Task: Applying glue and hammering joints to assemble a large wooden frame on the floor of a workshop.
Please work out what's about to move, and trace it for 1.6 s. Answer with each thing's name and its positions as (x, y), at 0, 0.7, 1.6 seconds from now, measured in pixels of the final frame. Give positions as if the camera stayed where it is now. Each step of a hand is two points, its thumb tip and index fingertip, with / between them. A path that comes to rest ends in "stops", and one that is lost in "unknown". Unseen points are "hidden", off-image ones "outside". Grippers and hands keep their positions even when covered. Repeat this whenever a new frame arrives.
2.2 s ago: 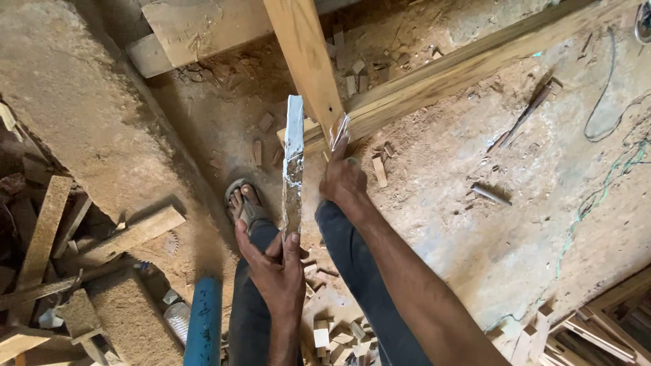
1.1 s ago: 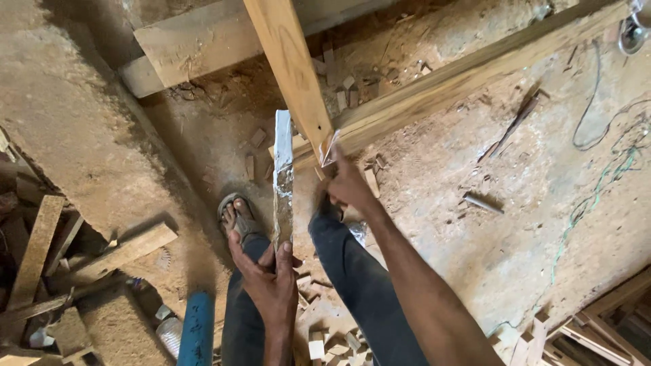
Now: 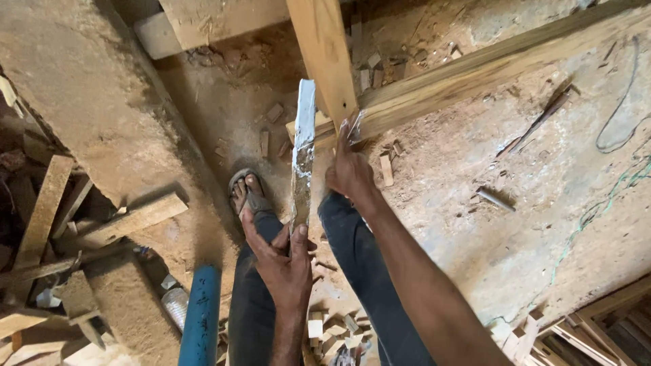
glue-coated wooden stick: (302, 158) (310, 153) (377, 151)
left hand: (299, 227)/(245, 211) (307, 223)/(251, 205) (371, 218)/(325, 188)
right hand: (332, 172)/(350, 126) (335, 170)/(361, 126) (398, 200)/(407, 166)

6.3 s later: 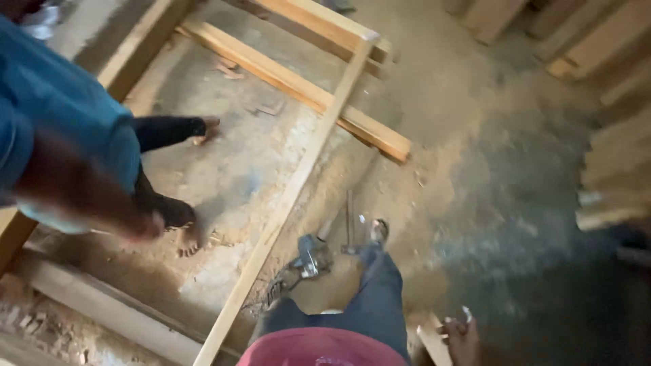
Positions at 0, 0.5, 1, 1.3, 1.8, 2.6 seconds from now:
dark metal-handled hammer: (349, 224) (349, 224) (352, 219) (359, 242) (308, 255) hidden
right hand: (447, 321)/(459, 311) (390, 223)/(381, 216) (350, 218)/(344, 217) (357, 231)/(359, 229) (316, 260)/(309, 248) (308, 208)/(309, 200)

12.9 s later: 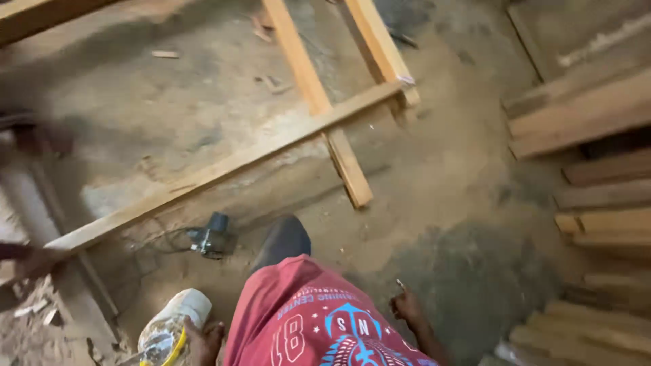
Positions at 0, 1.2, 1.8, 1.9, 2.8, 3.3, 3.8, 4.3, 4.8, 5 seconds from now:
blue-headed hammer with wooden handle: (399, 37) (399, 37) (399, 37) (399, 37) (387, 36) (407, 19) (460, 18) (406, 57) (408, 60) (416, 52)
left hand: (224, 332)/(190, 322) (343, 162)/(312, 149) (400, 144)/(375, 132) (399, 126)/(387, 107) (371, 32)/(352, 31) (376, 27)/(354, 24) (376, 35)/(360, 38) (375, 33)/(357, 34) (375, 33)/(356, 33) (377, 31)/(356, 28)
right hand: (396, 302)/(399, 285) (489, 245)/(488, 246) (551, 127)/(550, 124) (550, 120)/(549, 120) (400, 46)/(399, 40) (416, 39)/(412, 40) (468, 35)/(465, 42) (410, 75)/(413, 77) (418, 75)/(418, 81) (417, 70)/(418, 72)

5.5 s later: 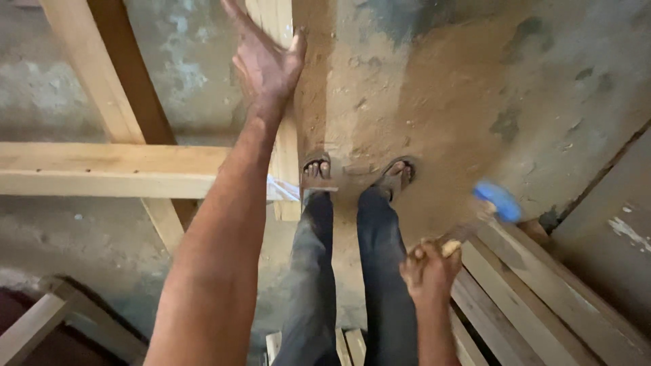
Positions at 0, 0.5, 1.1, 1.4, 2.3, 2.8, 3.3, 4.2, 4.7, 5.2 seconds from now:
blue-headed hammer with wooden handle: (464, 231) (407, 219) (400, 156) outside hidden hidden hidden hidden hidden hidden
right hand: (412, 242)/(416, 245) (366, 243)/(373, 248) (403, 208)/(405, 211) (588, 107)/(582, 107) unknown

